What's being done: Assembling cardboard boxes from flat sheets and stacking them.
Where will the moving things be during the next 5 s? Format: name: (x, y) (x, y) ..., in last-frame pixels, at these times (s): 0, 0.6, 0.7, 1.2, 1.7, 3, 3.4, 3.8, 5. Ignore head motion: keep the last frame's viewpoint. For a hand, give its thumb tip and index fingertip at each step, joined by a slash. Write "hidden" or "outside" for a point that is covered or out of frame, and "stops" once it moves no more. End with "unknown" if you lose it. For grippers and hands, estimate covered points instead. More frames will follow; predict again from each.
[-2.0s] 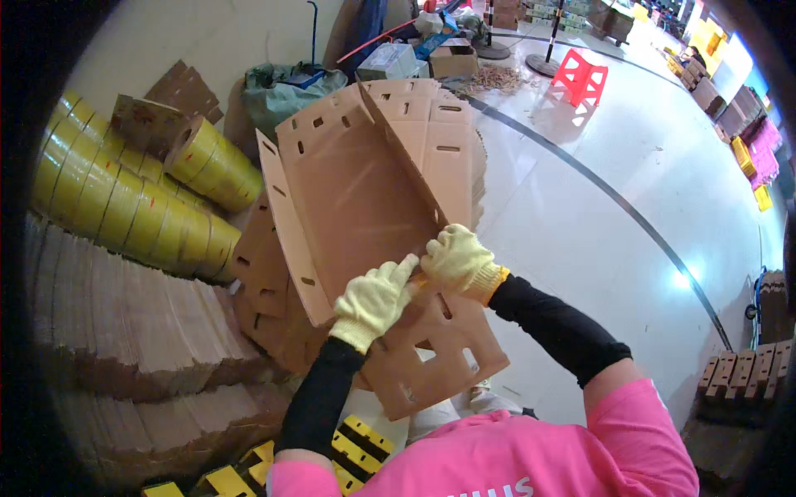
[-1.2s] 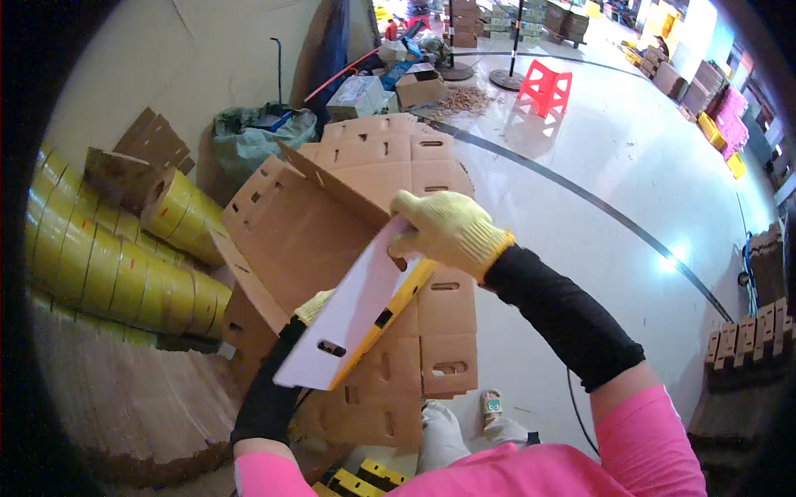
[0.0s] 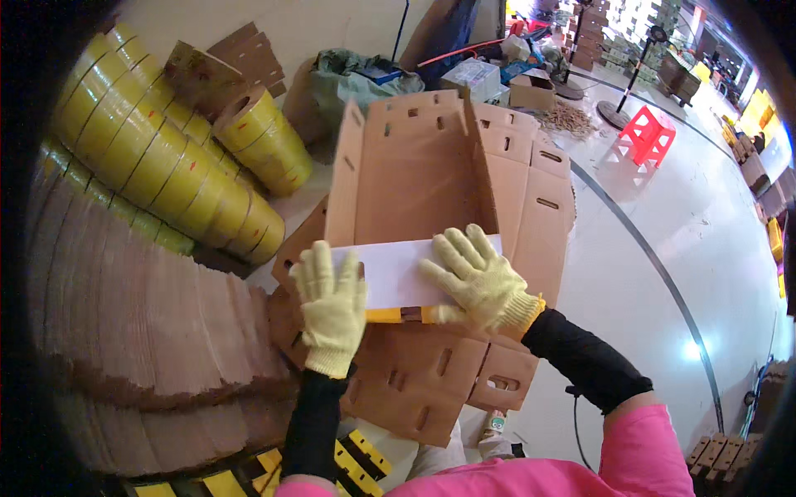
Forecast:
yellow and brown cardboard box: (413, 205) (406, 188) (414, 203) (411, 228) (432, 226) (403, 237) (400, 236) (404, 230) (364, 314)
left hand: (352, 283)/(331, 248) (375, 357)/(385, 328) (393, 350)/(391, 321) (379, 345)/(381, 315) (376, 353)/(384, 335) (410, 369)/(402, 336) (409, 347)/(344, 290) (373, 346)/(326, 295) (360, 401)/(348, 395)
right hand: (440, 303)/(431, 246) (447, 360)/(432, 330) (466, 343)/(444, 320) (444, 304)/(439, 269) (416, 326)/(416, 333) (473, 339)/(470, 313) (468, 327)/(479, 257) (458, 331)/(488, 272) (479, 314)/(472, 310)

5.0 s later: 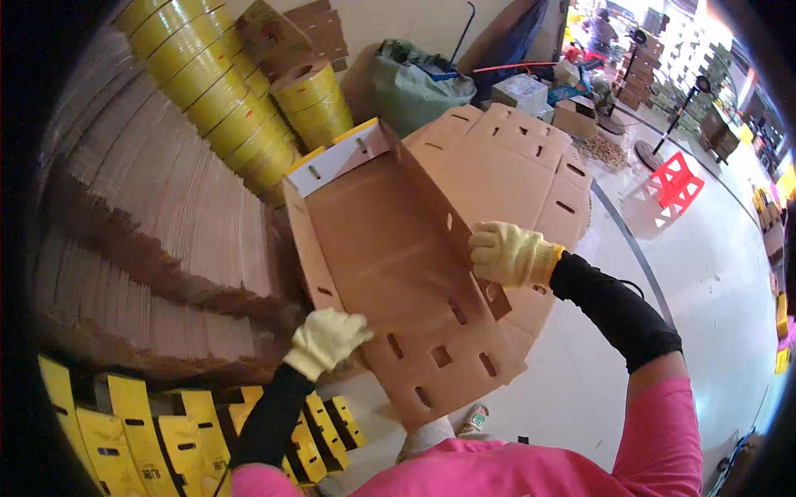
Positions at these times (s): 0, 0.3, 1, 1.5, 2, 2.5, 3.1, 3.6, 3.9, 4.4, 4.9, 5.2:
yellow and brown cardboard box: (388, 255) (419, 225) (454, 212) (430, 194) (425, 170) (434, 159) (249, 135) hidden hidden hidden hidden hidden
yellow and brown cardboard box: (498, 193) (498, 193) (498, 193) (498, 193) (498, 193) (498, 193) (498, 193) (498, 193) (498, 193) (498, 193) (498, 193) (452, 229)
left hand: (362, 338)/(353, 330) (457, 306)/(455, 264) (497, 289)/(503, 278) (404, 214)/(399, 191) (417, 282)/(419, 241) (415, 277)/(413, 276) (296, 388)/(288, 382) unknown
right hand: (488, 277)/(483, 272) (472, 295)/(481, 284) (528, 305)/(529, 286) (469, 226)/(475, 213) (454, 274)/(451, 239) (470, 270)/(473, 260) (477, 304)/(493, 264) unknown

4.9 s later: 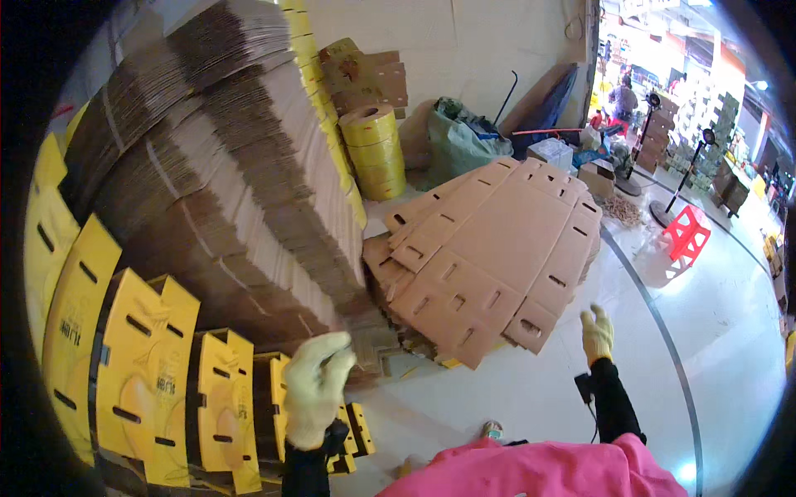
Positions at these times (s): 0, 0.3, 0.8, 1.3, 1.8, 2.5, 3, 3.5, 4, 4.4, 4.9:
yellow and brown cardboard box: (504, 248) (488, 232) (510, 220) (529, 213) (535, 229) (543, 213) (511, 208) (500, 200) (500, 197) (504, 198) (504, 229)
left hand: (347, 357)/(343, 341) (411, 271)/(402, 257) (415, 264)/(396, 257) (461, 284)/(476, 274) (525, 295)/(520, 280) (531, 294)/(528, 291) (418, 219)/(417, 237) (448, 238)/(432, 219) (482, 312)/(487, 293) (500, 270)/(490, 255) (466, 282)/(469, 281)
right hand: (586, 312)/(592, 305) (537, 318)/(540, 314) (562, 313)/(564, 321) (564, 298)/(565, 281) (531, 295)/(538, 292) (564, 298)/(576, 264) (542, 264)/(547, 255) (536, 244)/(554, 235) (532, 305)/(530, 283) (494, 289)/(490, 285) (604, 275)/(602, 252)

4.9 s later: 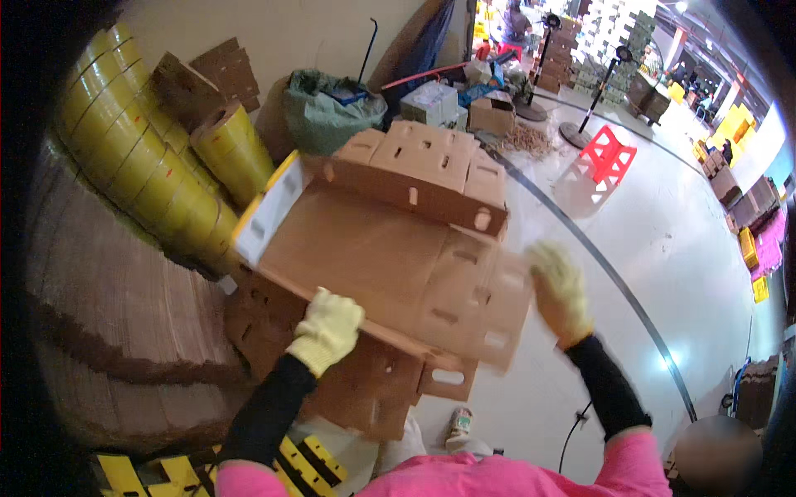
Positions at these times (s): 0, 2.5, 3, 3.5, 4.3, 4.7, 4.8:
yellow and brown cardboard box: (367, 261) (382, 203) (374, 170) (344, 450) (376, 431) (372, 422) (369, 426)
left hand: (346, 328)/(351, 323) (380, 298)/(370, 264) (398, 312)/(389, 298) outside (424, 428)/(423, 425) (421, 411)/(413, 408) (419, 411)/(410, 408)
right hand: (531, 279)/(524, 252) (409, 287)/(399, 248) (446, 294)/(435, 279) (450, 495)/(442, 496) (407, 410)/(398, 405) (432, 421)/(416, 415) (430, 421)/(413, 414)

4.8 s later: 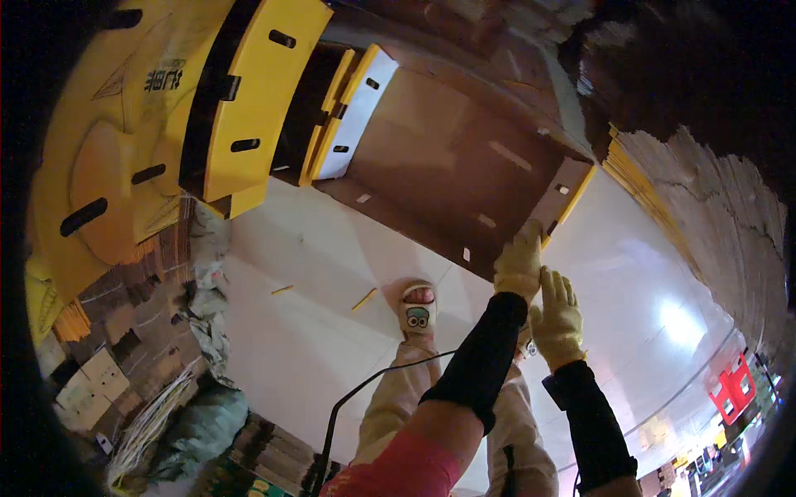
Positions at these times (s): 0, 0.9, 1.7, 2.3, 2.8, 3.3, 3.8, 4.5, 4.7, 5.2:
yellow and brown cardboard box: (450, 164) (661, 425) stops
left hand: (534, 260)/(531, 239) (727, 345)/(693, 147) unknown
right hand: (538, 307)/(545, 269) (631, 467)/(629, 458) unknown

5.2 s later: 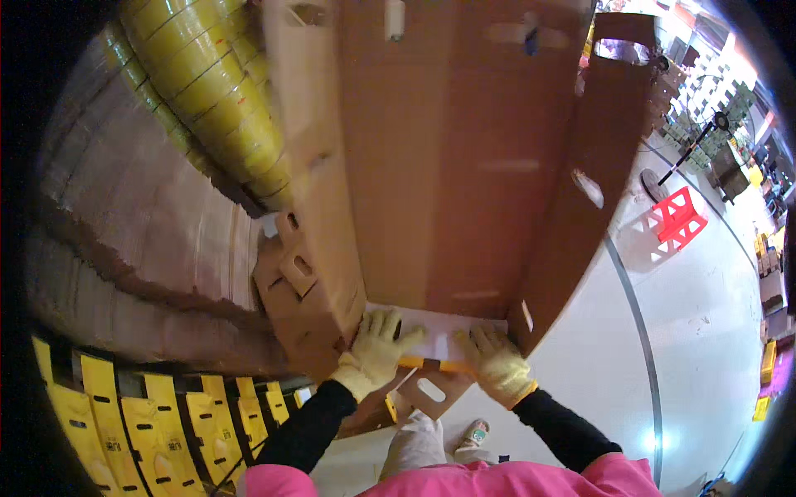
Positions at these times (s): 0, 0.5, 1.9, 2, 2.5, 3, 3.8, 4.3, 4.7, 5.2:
yellow and brown cardboard box: (442, 174) (413, 223) (417, 255) (420, 256) (403, 217) (404, 203) (412, 184) (328, 455) (359, 447) (353, 405)
left hand: (399, 349)/(420, 326) (498, 284)/(480, 243) (446, 323)/(459, 306) (448, 325)/(458, 306) (331, 246)/(339, 225) (394, 298)/(404, 262) (389, 328)/(395, 311) outside outside (344, 458)/(339, 452)
right hand: (471, 354)/(465, 330) (400, 404)/(389, 378) (522, 390)/(518, 362) (519, 395)/(517, 371) (474, 258)/(494, 265) (455, 252)/(483, 217) (466, 328)/(445, 311) (431, 496)/(418, 491) (426, 457)/(417, 462) (393, 435)/(393, 434)

